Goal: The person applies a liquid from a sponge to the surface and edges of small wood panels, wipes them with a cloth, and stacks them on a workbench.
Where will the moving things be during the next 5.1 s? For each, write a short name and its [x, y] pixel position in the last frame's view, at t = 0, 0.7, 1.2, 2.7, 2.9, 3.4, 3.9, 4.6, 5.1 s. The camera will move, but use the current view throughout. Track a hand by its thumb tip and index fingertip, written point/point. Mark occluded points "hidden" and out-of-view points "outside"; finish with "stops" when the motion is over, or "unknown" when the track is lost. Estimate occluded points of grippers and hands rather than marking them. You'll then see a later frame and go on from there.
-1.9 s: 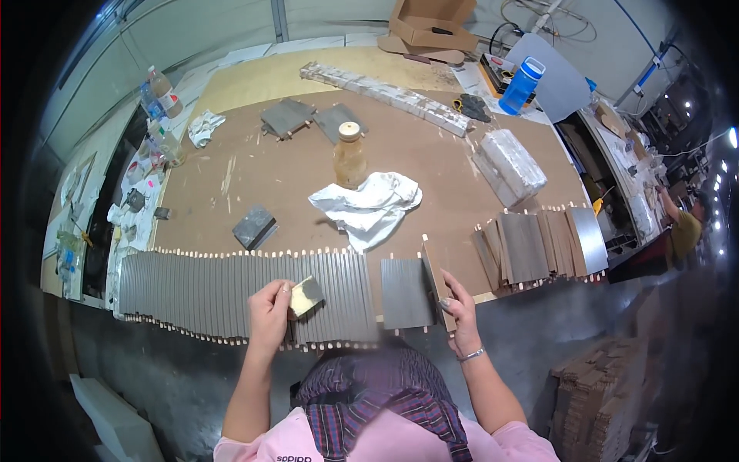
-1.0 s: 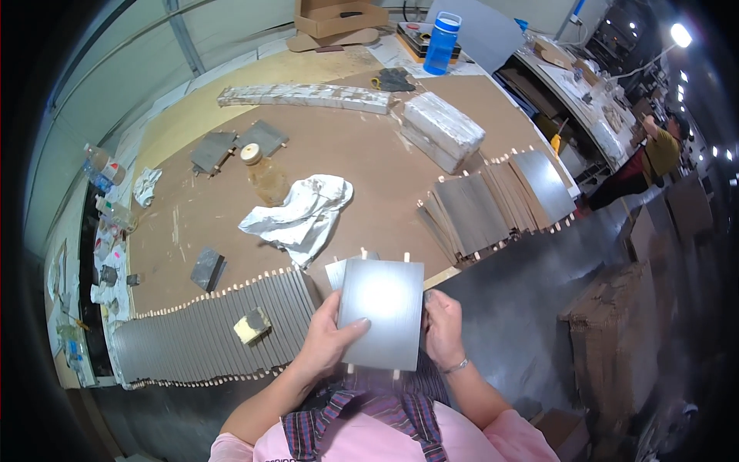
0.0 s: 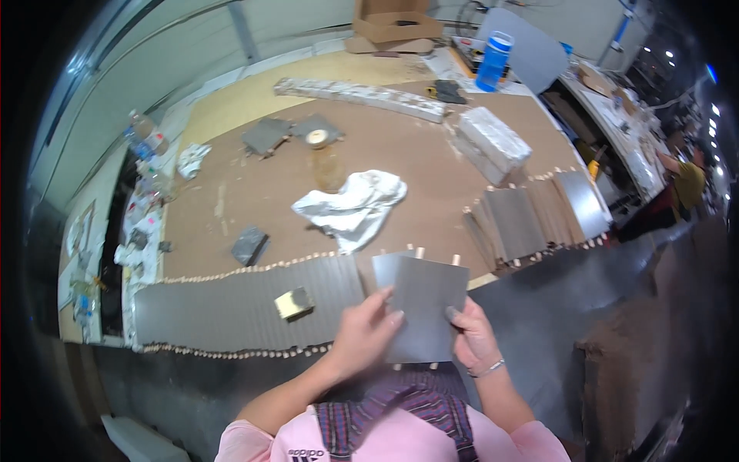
yellow sponge with gray pad: [293, 304] [323, 306] [354, 281] [384, 313] [372, 308] [432, 330] [419, 273] [410, 268] [413, 270]
gray wood panel with dowels: [425, 310] [406, 305] [417, 291] [431, 274] [432, 272] [408, 280] [403, 308] [420, 307] [433, 303]
left hand: [390, 315]/[386, 289] [315, 320]/[311, 291] [352, 301]/[345, 274] [366, 322]/[372, 315] [355, 319]/[361, 313] [412, 337]/[423, 329] [400, 286]/[410, 273] [406, 287]/[395, 265] [404, 286]/[396, 266]
right hand: [448, 308]/[441, 288] [429, 300]/[406, 294] [469, 258]/[408, 246] [477, 242]/[424, 229] [478, 242]/[424, 227] [452, 245]/[397, 243] [435, 269]/[398, 267] [458, 295]/[417, 278] [469, 309]/[427, 279]

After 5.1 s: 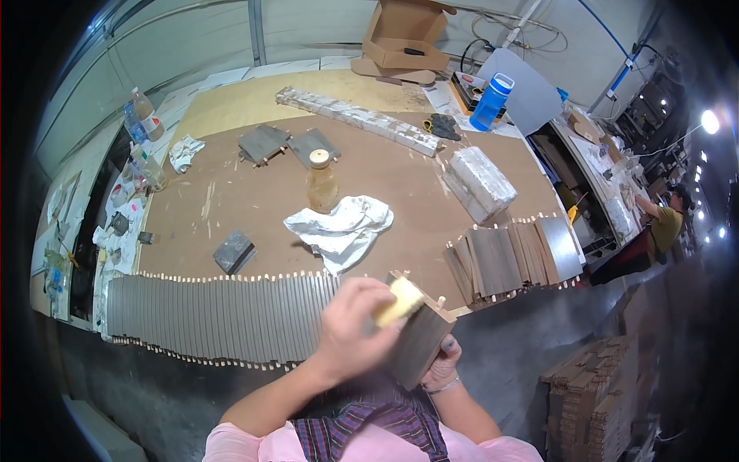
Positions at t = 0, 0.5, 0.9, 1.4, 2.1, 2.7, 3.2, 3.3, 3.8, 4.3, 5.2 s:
yellow sponge with gray pad: [400, 300] [373, 347] [373, 292] [368, 322] [404, 331] [427, 342] [375, 274] [373, 278] [390, 299] [377, 293] [423, 358]
gray wood panel with dowels: [413, 331] [428, 329] [415, 341] [422, 336] [410, 327] [405, 324] [402, 338] [407, 336] [410, 339] [422, 336] [431, 320]
left hand: [390, 314]/[385, 295] [360, 360]/[364, 344] [358, 308]/[363, 290] [352, 331]/[375, 311] [398, 346]/[400, 320] [409, 351]/[417, 327] [376, 294]/[373, 270] [374, 297]/[370, 273] [395, 318]/[389, 293] [372, 305]/[370, 282] [405, 363]/[424, 356]
right hand: [448, 339]/[408, 308] [470, 300]/[417, 285] [452, 308]/[418, 296] [472, 312]/[442, 301] [446, 309]/[407, 307] [439, 315]/[402, 310] [448, 327]/[407, 310] [445, 337]/[406, 315] [430, 369]/[411, 305] [474, 337]/[419, 302] [473, 296]/[424, 277]

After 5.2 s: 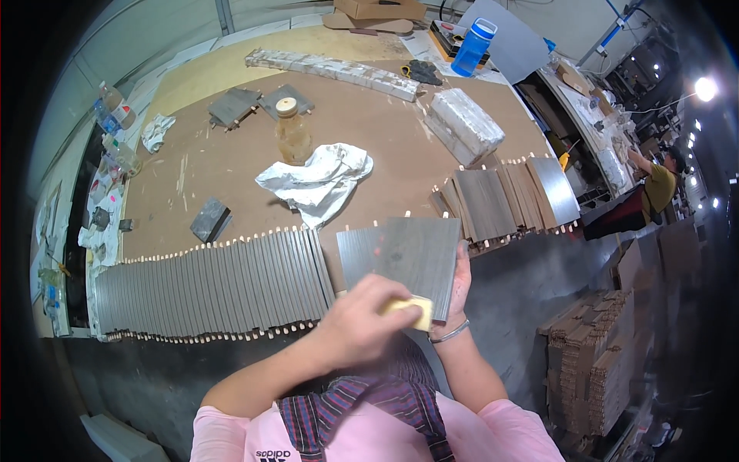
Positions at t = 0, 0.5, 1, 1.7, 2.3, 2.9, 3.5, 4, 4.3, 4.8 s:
yellow sponge with gray pad: [412, 312] [357, 289] [374, 305] [294, 250] [255, 277] stops
gray wood panel with dowels: [419, 269] [430, 264] [432, 262] [401, 274] [373, 284] [380, 298] [397, 270] [382, 278] [372, 291] [367, 302]
left hand: [393, 319]/[413, 310] [341, 299]/[360, 289] [353, 315]/[365, 297] [279, 250]/[286, 244] [344, 315]/[347, 299] [350, 321]/[358, 303] [375, 299]/[376, 292] [359, 307]/[363, 297] [312, 320]/[307, 298] [256, 301]/[240, 278]
right hand: [464, 241]/[409, 222] [484, 241]/[428, 216] [480, 240]/[419, 214] unknown

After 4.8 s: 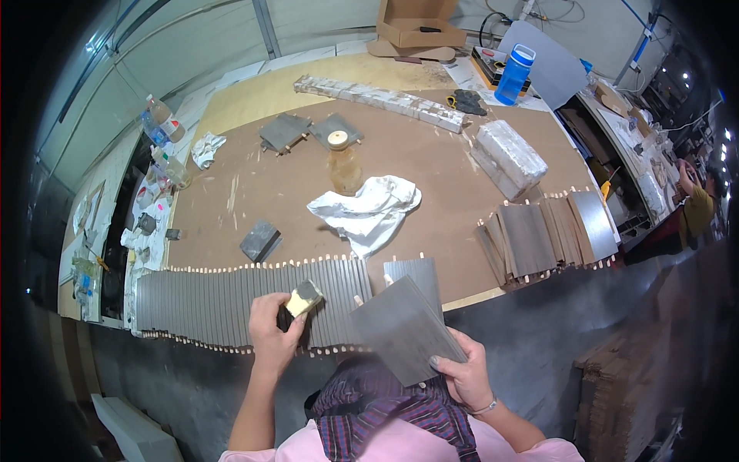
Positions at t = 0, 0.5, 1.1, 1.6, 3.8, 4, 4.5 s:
yellow sponge with gray pad: [303, 299] [369, 299] [382, 282] [365, 275] [298, 292] stops
gray wood panel with dowels: [409, 330] [399, 328] [400, 324] [397, 323] [457, 289] [469, 276] [509, 240]
large white cloth: [367, 210] [367, 210] [367, 210] [367, 210] [451, 216] [403, 206] [394, 208]
left hand: [301, 321]/[288, 298] [353, 308]/[345, 296] [370, 304]/[369, 287] [360, 295]/[359, 276] [451, 246]/[451, 223] [412, 220]/[401, 202] [494, 243]/[490, 244]
right hand: [431, 361]/[431, 327] [420, 358]/[419, 326] [418, 353]/[420, 321] [418, 353]/[420, 321] [478, 304]/[468, 286] [496, 303]/[487, 281] [530, 296]/[514, 300]

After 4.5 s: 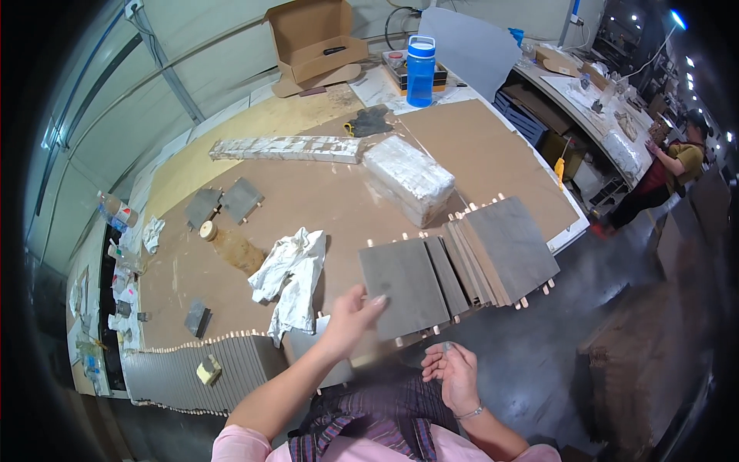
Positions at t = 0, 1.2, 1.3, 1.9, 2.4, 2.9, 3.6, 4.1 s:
yellow sponge with gray pad: [209, 370] [209, 370] [209, 370] [209, 370] [209, 370] [209, 370] [219, 373] [242, 377]
gray wood panel with dowels: [404, 288] [431, 288] [430, 287] [433, 289] [358, 347] [316, 369] [289, 382] [298, 383]
left hand: [380, 297]/[382, 295] [438, 255]/[432, 238] [438, 256]/[431, 239] [420, 265]/[421, 244] [337, 307]/[331, 296] [199, 356]/[198, 351] [225, 384]/[209, 372] [250, 390]/[234, 378]
right hand: [445, 344]/[429, 349] [426, 339]/[421, 344] [424, 340]/[420, 344] [429, 335]/[422, 343] [403, 367]/[384, 351] [341, 352]/[294, 353] [294, 366]/[266, 362] [316, 366]/[282, 367]

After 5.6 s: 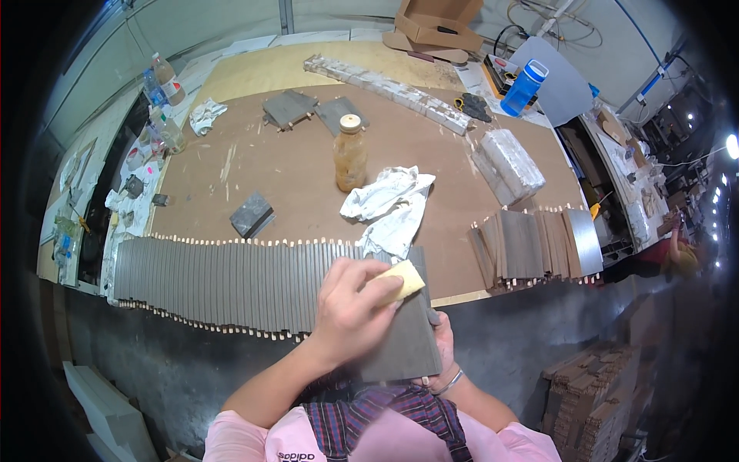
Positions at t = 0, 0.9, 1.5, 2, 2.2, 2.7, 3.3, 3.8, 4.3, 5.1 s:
yellow sponge with gray pad: [400, 282] [311, 255] [264, 283] [263, 283] [259, 282] [346, 292] [397, 320] [382, 311] [392, 316] [425, 332]
gray wood panel with dowels: [397, 320] [413, 318] [522, 248] stops
gray wood panel with dowels: [406, 290] [406, 290] [406, 290] [400, 277] [409, 280] [428, 293] [427, 292] [424, 282] [423, 281] [435, 287]
left hand: [388, 299]/[392, 278] [296, 258]/[303, 249] [241, 269]/[253, 276] [243, 270]/[254, 278] [239, 272]/[251, 276] [314, 285]/[340, 277] [396, 325]/[399, 307] [378, 307]/[375, 298] [385, 334]/[389, 305] [403, 338]/[425, 329]
right hand: [433, 308]/[396, 304] [454, 305]/[410, 298] [543, 239]/[545, 222] [382, 300]/[401, 260] [402, 300]/[421, 263] [479, 292]/[430, 274] [459, 288]/[428, 282] [456, 276]/[422, 265] [460, 276]/[421, 261] [476, 284]/[441, 261]

